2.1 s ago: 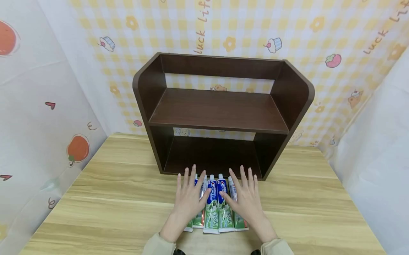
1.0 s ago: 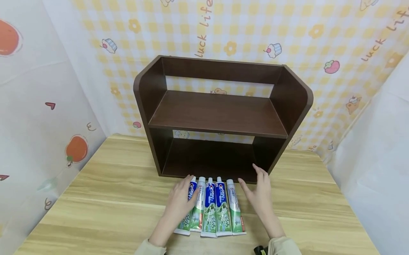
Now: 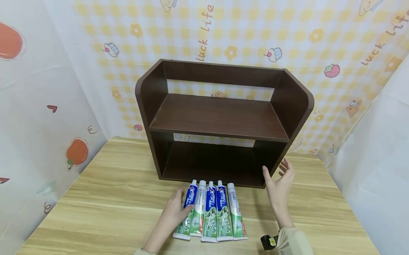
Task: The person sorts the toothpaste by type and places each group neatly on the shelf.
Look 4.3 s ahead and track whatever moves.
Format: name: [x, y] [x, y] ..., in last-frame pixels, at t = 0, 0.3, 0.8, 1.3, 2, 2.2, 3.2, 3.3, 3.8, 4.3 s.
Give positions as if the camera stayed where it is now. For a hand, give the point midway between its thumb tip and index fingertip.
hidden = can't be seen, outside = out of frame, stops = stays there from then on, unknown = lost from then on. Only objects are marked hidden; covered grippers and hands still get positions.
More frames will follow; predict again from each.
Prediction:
blue and green toothpaste tube: [187, 211] [187, 211] [187, 212] [187, 211] [187, 211] [186, 207] [218, 183] [224, 177] [246, 141] [256, 123]
left hand: [186, 197] [186, 202] [187, 210] [187, 213] [186, 213] [186, 210] [218, 182] [223, 175] [246, 145] [256, 121]

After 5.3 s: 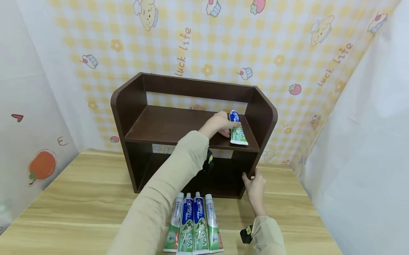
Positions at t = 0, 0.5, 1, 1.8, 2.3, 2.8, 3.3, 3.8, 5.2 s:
silver and green toothpaste tube: [175, 223] [175, 223] [175, 223] [175, 223] [177, 219] [177, 219] [178, 219] [177, 220] [184, 202]
left hand: [232, 124] [216, 133] [196, 167] [175, 200] [175, 214] [176, 221] [177, 222] [176, 223] [182, 203]

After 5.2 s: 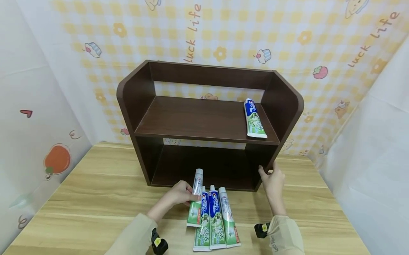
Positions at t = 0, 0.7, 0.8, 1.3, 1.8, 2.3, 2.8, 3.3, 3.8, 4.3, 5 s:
silver and green toothpaste tube: [196, 198] [208, 188] [210, 187] [218, 182] [226, 178] [233, 175] [236, 175] [239, 173] stops
left hand: [195, 200] [207, 189] [209, 188] [217, 183] [224, 178] [231, 175] [233, 173] [235, 170] [236, 169] [236, 168] [238, 171]

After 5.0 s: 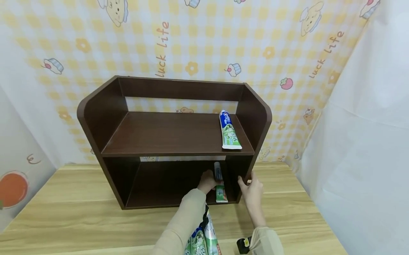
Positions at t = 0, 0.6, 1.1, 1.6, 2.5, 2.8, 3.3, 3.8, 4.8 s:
left hand: [218, 182] [219, 184] [215, 185] [204, 186] [184, 203] [179, 210] [177, 223] [180, 228] [183, 242]

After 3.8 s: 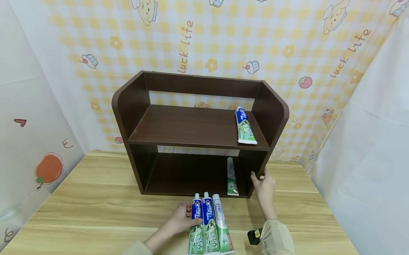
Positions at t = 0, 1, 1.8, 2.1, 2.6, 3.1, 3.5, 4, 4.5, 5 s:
blue and green toothpaste tube: [197, 225] [198, 225] [197, 226] [198, 225] [200, 222] [207, 218] [210, 216] [211, 210] [213, 204] [213, 195]
left hand: [194, 215] [197, 228] [195, 228] [195, 227] [199, 222] [205, 215] [207, 211] [208, 205] [209, 198] [208, 189]

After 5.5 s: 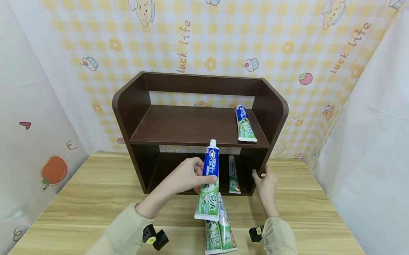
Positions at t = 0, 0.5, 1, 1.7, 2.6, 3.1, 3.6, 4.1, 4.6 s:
blue and green toothpaste tube: [210, 181] [208, 167] [209, 156] [213, 141] [215, 127] [215, 122] [214, 119] [209, 119] [208, 121]
left hand: [209, 177] [207, 163] [208, 152] [211, 138] [212, 124] [213, 120] [212, 116] [207, 116] [205, 117]

